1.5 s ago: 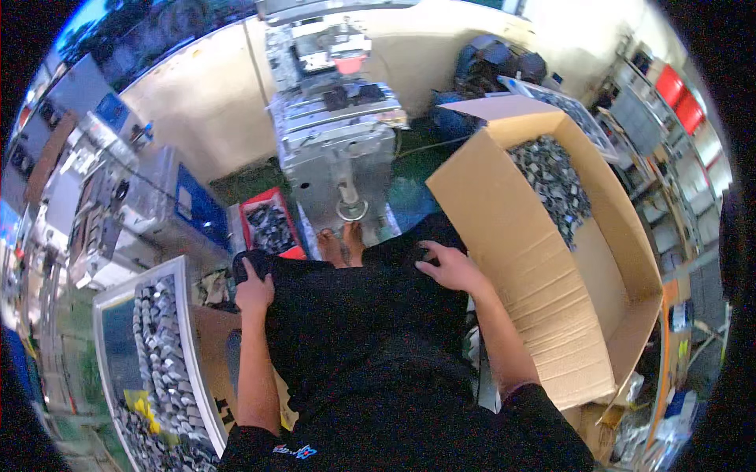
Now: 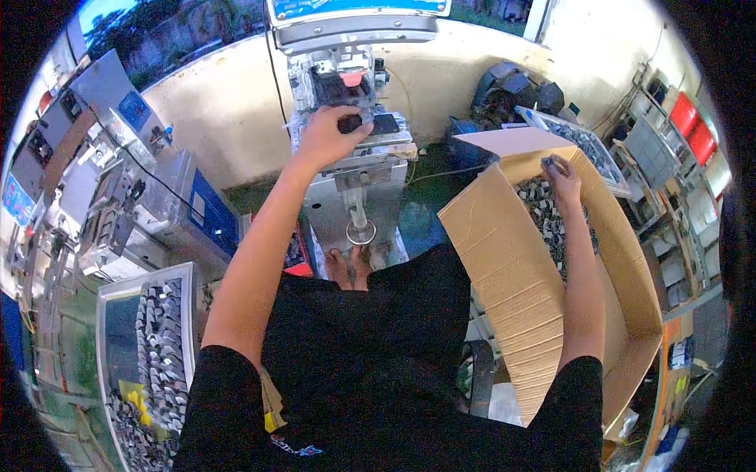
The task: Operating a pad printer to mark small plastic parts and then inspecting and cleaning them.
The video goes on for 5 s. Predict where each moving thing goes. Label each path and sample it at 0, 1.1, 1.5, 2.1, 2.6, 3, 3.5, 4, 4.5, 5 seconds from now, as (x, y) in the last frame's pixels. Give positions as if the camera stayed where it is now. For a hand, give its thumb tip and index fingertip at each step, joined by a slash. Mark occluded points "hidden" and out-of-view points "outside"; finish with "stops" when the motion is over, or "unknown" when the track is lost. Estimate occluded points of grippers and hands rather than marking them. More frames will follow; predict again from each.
gray plastic button cap: (365, 117) (349, 103) (322, 110) (220, 296) (242, 306) stops
gray plastic button cap: (550, 163) (362, 120) (352, 125) stops
left hand: (369, 127)/(354, 114) (348, 104)/(335, 104) (315, 114)/(308, 111) (211, 313)/(199, 281) (209, 350)/(204, 306) (207, 355)/(199, 311) stops
right hand: (550, 164)/(551, 156) (370, 130)/(375, 119) (373, 138)/(382, 121) (399, 129)/(400, 116) (407, 132)/(398, 112) (410, 130)/(399, 110) unknown

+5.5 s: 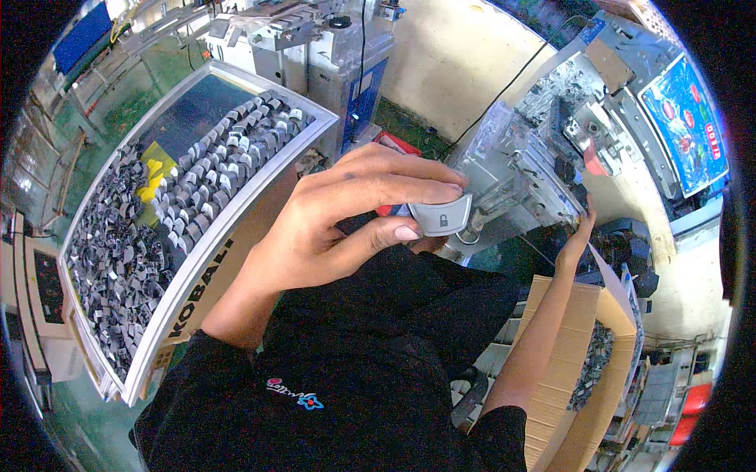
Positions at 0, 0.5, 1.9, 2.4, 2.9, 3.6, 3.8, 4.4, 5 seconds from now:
gray plastic button cap: (442, 217) (418, 135) hidden hidden hidden hidden hidden hidden hidden
gray plastic button cap: (565, 170) (565, 170) (565, 170) (569, 172) (572, 174) (567, 148) (568, 148) (565, 145) (560, 138)
gray plastic button cap: hidden hidden hidden hidden (605, 326) (583, 180) (576, 178) (573, 174) (565, 169)
left hand: (416, 231)/(446, 195) (406, 153)/(409, 136) (498, 125)/(498, 121) (571, 184)/(570, 161) (569, 182)/(569, 165) (572, 154)/(557, 139) (574, 153)/(558, 138) (576, 150)/(556, 135) (570, 143)/(554, 132)
right hand: (584, 212)/(588, 193) (583, 212)/(586, 194) (575, 320)/(575, 326) (575, 325)/(576, 331) (602, 319)/(602, 323) (580, 187)/(587, 184) (572, 180)/(580, 177) (570, 184)/(575, 179) (556, 215)/(572, 198)

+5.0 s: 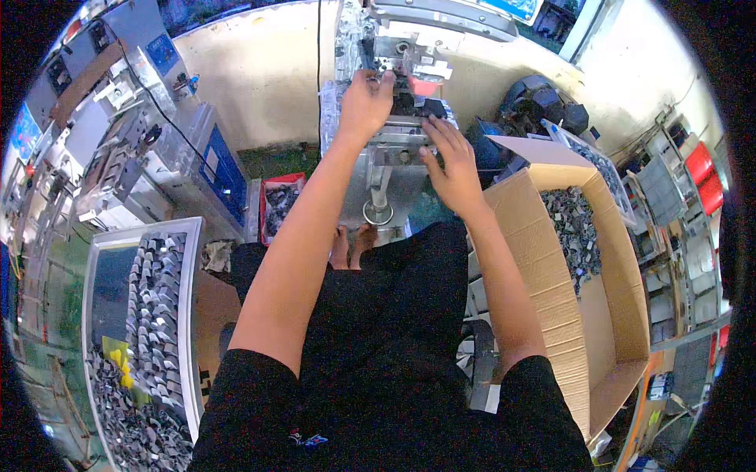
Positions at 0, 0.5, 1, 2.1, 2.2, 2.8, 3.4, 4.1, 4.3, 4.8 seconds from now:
gray plastic button cap: (380, 78) (383, 80) (380, 83) (393, 271) (386, 271) (203, 245) (145, 339) (165, 352) (165, 351) hidden
left hand: (391, 75)/(373, 77) (393, 82)/(378, 76) (383, 82)/(379, 75) (372, 281)/(399, 244) (364, 281)/(390, 240) (213, 267)/(191, 233) (155, 346)/(139, 337) (176, 350)/(158, 340) (176, 352)/(158, 342) (179, 298)/(162, 283)
right hand: (425, 149)/(428, 121) (537, 131)/(544, 135) (539, 196)/(541, 195) (545, 199)/(542, 194) (550, 197)/(544, 191) (545, 202)/(533, 194) (538, 202)/(531, 195) (545, 181)/(546, 176) (548, 180)/(550, 176) (555, 188)/(562, 183)

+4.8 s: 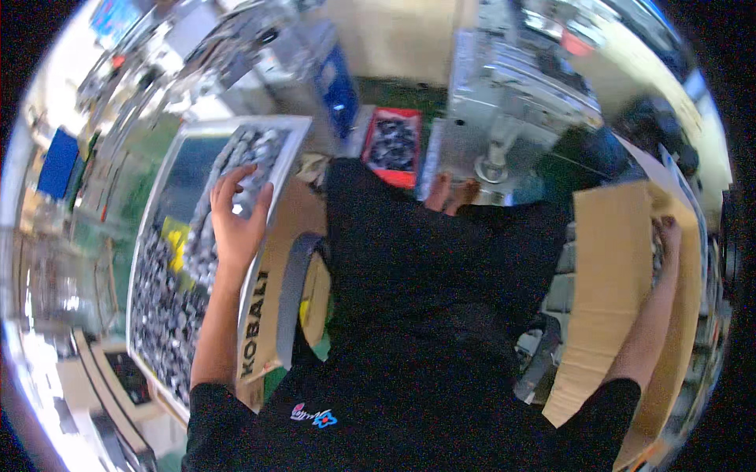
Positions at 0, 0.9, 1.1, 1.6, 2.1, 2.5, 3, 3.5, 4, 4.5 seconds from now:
gray plastic button cap: (552, 64) (557, 61) (562, 68) (409, 142) (367, 141) (354, 119) hidden hidden hidden hidden
gray plastic button cap: hidden (631, 122) (580, 73) (564, 61) (549, 65) (549, 65) (549, 65) (549, 65) (549, 65) (558, 67)
left hand: (267, 187)/(252, 168) (564, 76)/(554, 51) (550, 83)/(551, 55) (390, 158)/(420, 112) (355, 155)/(387, 106) (374, 131)/(362, 118) (384, 163)/(376, 166) (375, 138)/(376, 141) (552, 50)/(543, 44) (561, 75)/(552, 59)
right hand: (655, 219)/(662, 217) (628, 120)/(633, 113) (581, 80)/(583, 72) (570, 73)/(571, 67) (555, 80)/(567, 65) (580, 120)/(585, 93) (641, 259)/(646, 248) (631, 253)/(637, 247) (638, 247)/(644, 244) (695, 215)/(694, 209)

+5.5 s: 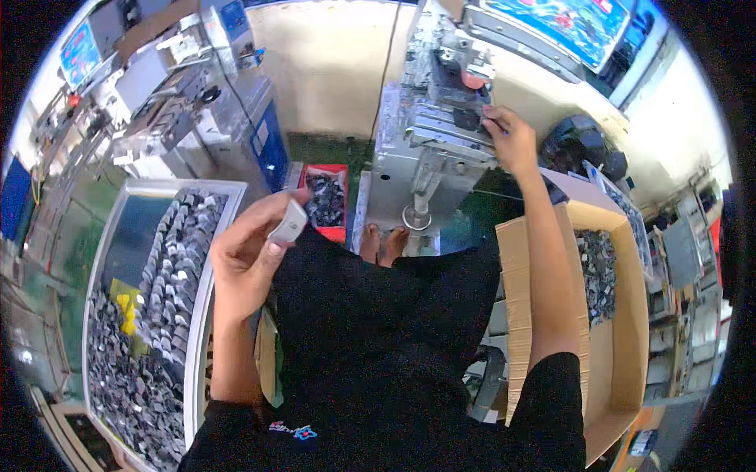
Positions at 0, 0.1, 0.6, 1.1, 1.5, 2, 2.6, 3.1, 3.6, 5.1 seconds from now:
gray plastic button cap: (289, 223) (298, 231) (307, 238) (223, 206) (157, 283) (175, 310) hidden hidden hidden hidden
gray plastic button cap: (483, 114) (483, 114) (466, 116) (466, 116) (466, 116) (466, 116) (466, 116) (466, 116) (466, 116) (475, 117)
left hand: (285, 241)/(289, 199) (283, 244)/(298, 204) (276, 246)/(311, 204) (215, 235)/(209, 190) (165, 290)/(150, 276) (181, 318)/(166, 306) (183, 316)/(161, 302) (310, 276)/(314, 262) (371, 274)/(370, 260) (482, 122)/(471, 105)
right hand: (486, 121)/(487, 112) (484, 122)/(485, 111) (480, 128)/(484, 116) (480, 149)/(492, 125) (484, 157)/(492, 135) (484, 156)/(493, 135) (489, 164)/(499, 141) (579, 260)/(582, 261) (554, 276)/(556, 270) (594, 208)/(595, 206)

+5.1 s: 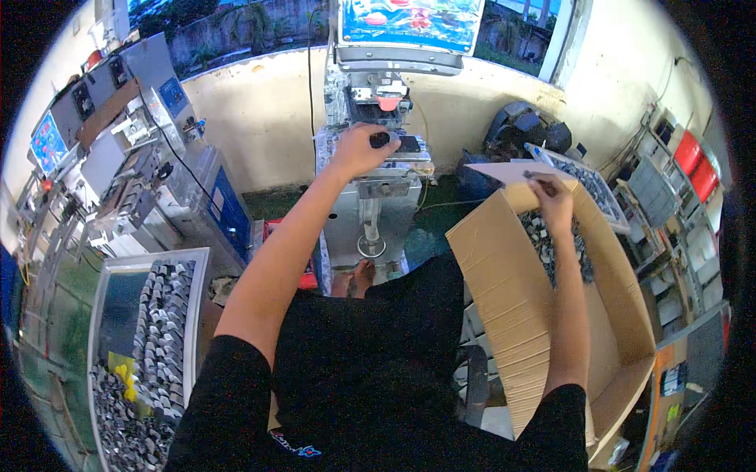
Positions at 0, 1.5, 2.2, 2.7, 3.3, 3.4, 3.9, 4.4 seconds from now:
gray plastic button cap: (391, 138) (362, 121) (329, 234) (287, 280) (154, 295) (147, 316) (164, 380) (172, 383)
gray plastic button cap: (533, 177) (378, 140) stops
left hand: (396, 141)/(384, 128) (370, 120)/(355, 121) (320, 244)/(329, 206) (250, 298)/(281, 245) (160, 310)/(148, 293) (153, 325)/(140, 312) (171, 386)/(157, 379) (180, 390)/(167, 380)
right hand: (532, 183)/(534, 180) (511, 163)/(516, 159) (524, 243)/(524, 232) (530, 252)/(532, 245) (532, 242)/(534, 237) (532, 240)/(534, 236) (533, 231)/(535, 229) (533, 221)/(535, 220)

